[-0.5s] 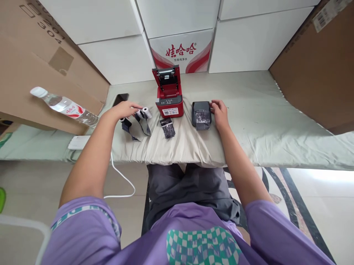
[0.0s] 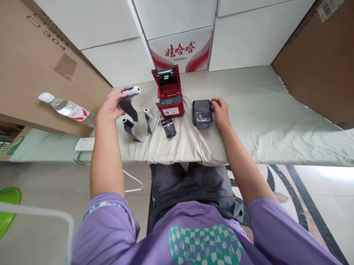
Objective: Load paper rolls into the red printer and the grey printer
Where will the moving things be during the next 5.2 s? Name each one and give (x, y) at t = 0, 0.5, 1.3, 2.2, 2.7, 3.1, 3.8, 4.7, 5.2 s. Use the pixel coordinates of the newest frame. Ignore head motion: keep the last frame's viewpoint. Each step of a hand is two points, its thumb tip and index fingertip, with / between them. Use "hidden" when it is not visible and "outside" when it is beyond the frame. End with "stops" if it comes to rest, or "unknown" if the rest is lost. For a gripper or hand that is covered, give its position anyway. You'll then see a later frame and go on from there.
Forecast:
white paper roll with black tail: (132, 92) (153, 78) (170, 93) (170, 93) (168, 94) hidden hidden hidden hidden
left hand: (132, 95)/(132, 92) (151, 84)/(156, 85) (166, 98)/(165, 92) (168, 98)/(168, 93) (173, 90)/(171, 89) unknown

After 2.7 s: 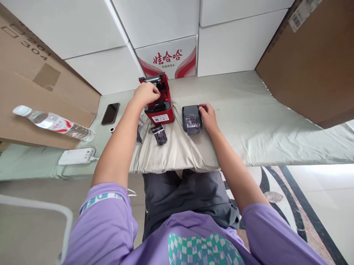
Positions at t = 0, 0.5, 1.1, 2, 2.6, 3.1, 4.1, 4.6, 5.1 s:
paper roll with long printed tail: hidden hidden hidden hidden hidden hidden (191, 110) (191, 103) (142, 119)
right hand: (199, 107)/(199, 106) (199, 107)/(199, 106) (199, 107)/(200, 107) (203, 105)/(204, 106) (205, 106)/(202, 109) (208, 104)/(203, 105) (193, 106)/(195, 105) (190, 106)/(195, 101) (141, 119)/(140, 116)

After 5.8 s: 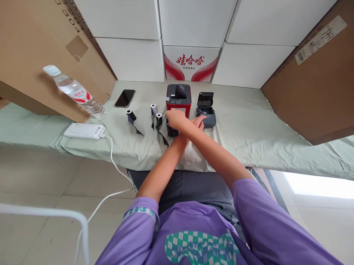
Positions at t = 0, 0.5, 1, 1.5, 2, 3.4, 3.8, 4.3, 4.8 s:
dark printed paper roll: (172, 127) (181, 109) (203, 107) (205, 110) hidden hidden hidden hidden hidden
left hand: (202, 123)/(206, 116) (202, 126)/(204, 124) (202, 126)/(207, 123) stops
right hand: (173, 120)/(168, 119) (182, 114)/(175, 109) (209, 110)/(203, 106) (209, 97)/(206, 92) (208, 110)/(204, 113) (166, 105)/(165, 99) (158, 106)/(163, 99) (179, 82)/(177, 83) unknown

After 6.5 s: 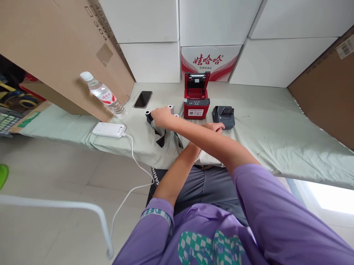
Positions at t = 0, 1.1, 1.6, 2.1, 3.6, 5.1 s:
paper roll with long printed tail: (176, 117) hidden (196, 92) hidden (200, 85) (194, 94)

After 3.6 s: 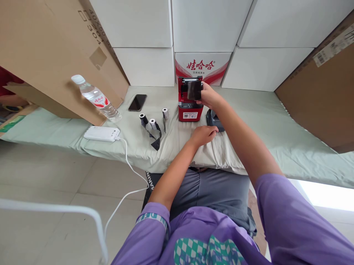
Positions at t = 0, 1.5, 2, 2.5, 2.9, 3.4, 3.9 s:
paper roll with long printed tail: (194, 88) (188, 97) (188, 98) hidden hidden hidden hidden
right hand: (187, 91)/(191, 87) (191, 101)/(188, 97) (189, 103)/(187, 100) (192, 78)/(189, 79) (188, 89)/(191, 96) (186, 87)/(193, 101) (196, 90)/(194, 95)

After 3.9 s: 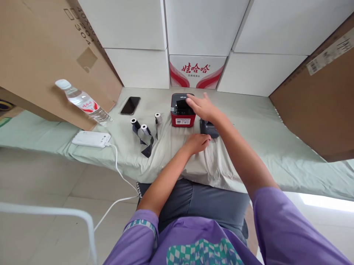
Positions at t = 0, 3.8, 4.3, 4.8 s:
right hand: (187, 98)/(187, 102) (220, 114)/(215, 113) stops

